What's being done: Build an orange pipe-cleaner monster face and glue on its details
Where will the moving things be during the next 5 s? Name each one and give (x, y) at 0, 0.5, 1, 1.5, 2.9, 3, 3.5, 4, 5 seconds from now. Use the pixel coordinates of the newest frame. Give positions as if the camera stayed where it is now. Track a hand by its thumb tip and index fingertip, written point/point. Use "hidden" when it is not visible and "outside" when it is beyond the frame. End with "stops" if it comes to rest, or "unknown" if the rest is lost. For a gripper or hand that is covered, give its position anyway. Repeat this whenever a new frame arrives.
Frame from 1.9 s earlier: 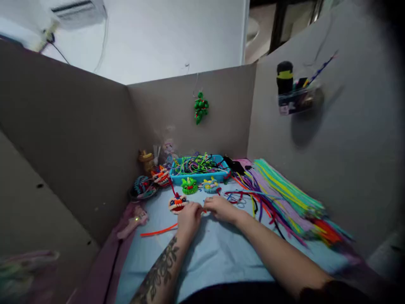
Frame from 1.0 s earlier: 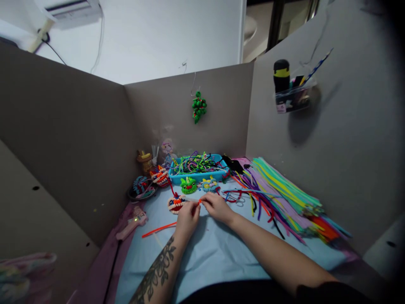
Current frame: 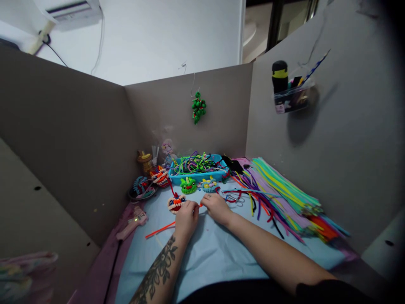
orange pipe cleaner: (173, 224) (172, 223) (193, 208) (199, 204) (199, 205) (199, 203) (199, 201) (200, 206) (199, 201)

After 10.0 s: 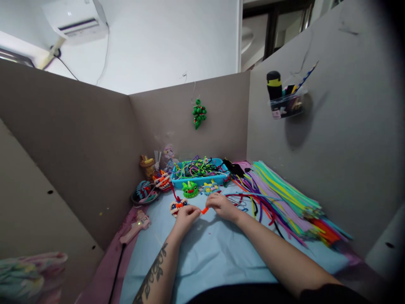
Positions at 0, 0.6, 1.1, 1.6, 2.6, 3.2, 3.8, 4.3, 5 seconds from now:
orange pipe cleaner: (204, 210) (199, 202) (201, 206) (204, 209) (201, 205) (204, 210) (199, 201) (201, 206) (202, 211)

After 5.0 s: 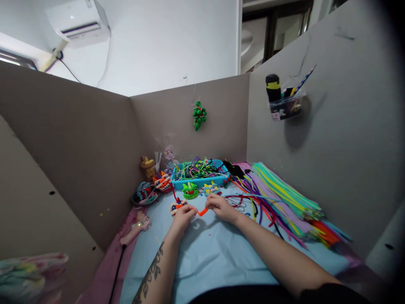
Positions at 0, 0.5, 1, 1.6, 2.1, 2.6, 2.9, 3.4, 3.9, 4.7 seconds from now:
orange pipe cleaner: (202, 212) (199, 202) (199, 204) (202, 211) (201, 214) (198, 203) (198, 200) (199, 202) (196, 208) (196, 205)
thin metal rod: hidden hidden (202, 215) (199, 220) (196, 224) hidden hidden hidden hidden hidden
left hand: (196, 211)/(197, 213) (198, 206)/(197, 209) (194, 208)/(196, 211) (199, 210)/(199, 214) (199, 216)/(198, 215) (194, 204)/(192, 204) (197, 207)/(195, 201) (195, 204)/(194, 203) (191, 205)/(190, 208) unknown
right hand: (210, 206)/(207, 210) (208, 201)/(205, 203) (209, 205)/(205, 206) (211, 205)/(206, 208) (211, 206)/(203, 208) (205, 203)/(201, 205) (207, 200)/(203, 202) (207, 202)/(204, 203) (205, 208)/(199, 210) (205, 205)/(201, 208)

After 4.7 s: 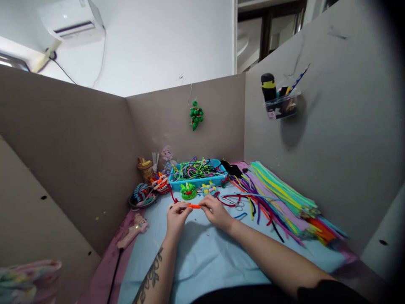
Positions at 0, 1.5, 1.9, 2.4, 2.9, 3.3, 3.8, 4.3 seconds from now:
orange pipe cleaner: (194, 206) (196, 207) (196, 207) (193, 205) (192, 206) (193, 203) (181, 216) (179, 217)
thin metal rod: hidden hidden hidden hidden hidden hidden (187, 215) (171, 223)
right hand: (203, 206)/(199, 209) (201, 208)/(199, 210) (200, 208)/(199, 211) (199, 207)/(196, 209) (199, 209)/(195, 207) (202, 205)/(199, 206) (186, 214)/(185, 215) (185, 214)/(185, 215)

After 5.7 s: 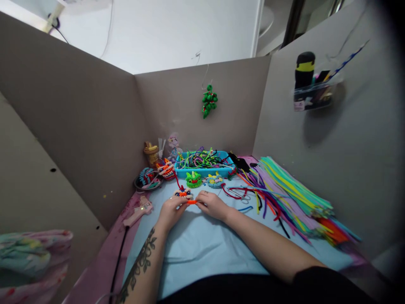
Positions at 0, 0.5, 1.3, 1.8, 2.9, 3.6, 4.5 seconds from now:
orange pipe cleaner: (192, 202) (192, 206) (195, 220) (186, 206) (183, 203) (202, 201) (199, 206)
thin metal rod: (197, 202) (196, 206) (195, 206) (194, 206) (190, 200) (206, 200) (219, 197)
left hand: (188, 204)/(191, 202) (189, 206)/(195, 205) (196, 219)/(198, 223) (180, 206)/(186, 204) (177, 199)/(179, 202) (204, 207)/(207, 203) (200, 206)/(202, 204)
right hand: (197, 203)/(195, 204) (196, 207)/(193, 209) (200, 217)/(198, 222) (199, 207)/(190, 205) (194, 194)/(191, 195) (210, 203)/(206, 202) (230, 188)/(229, 189)

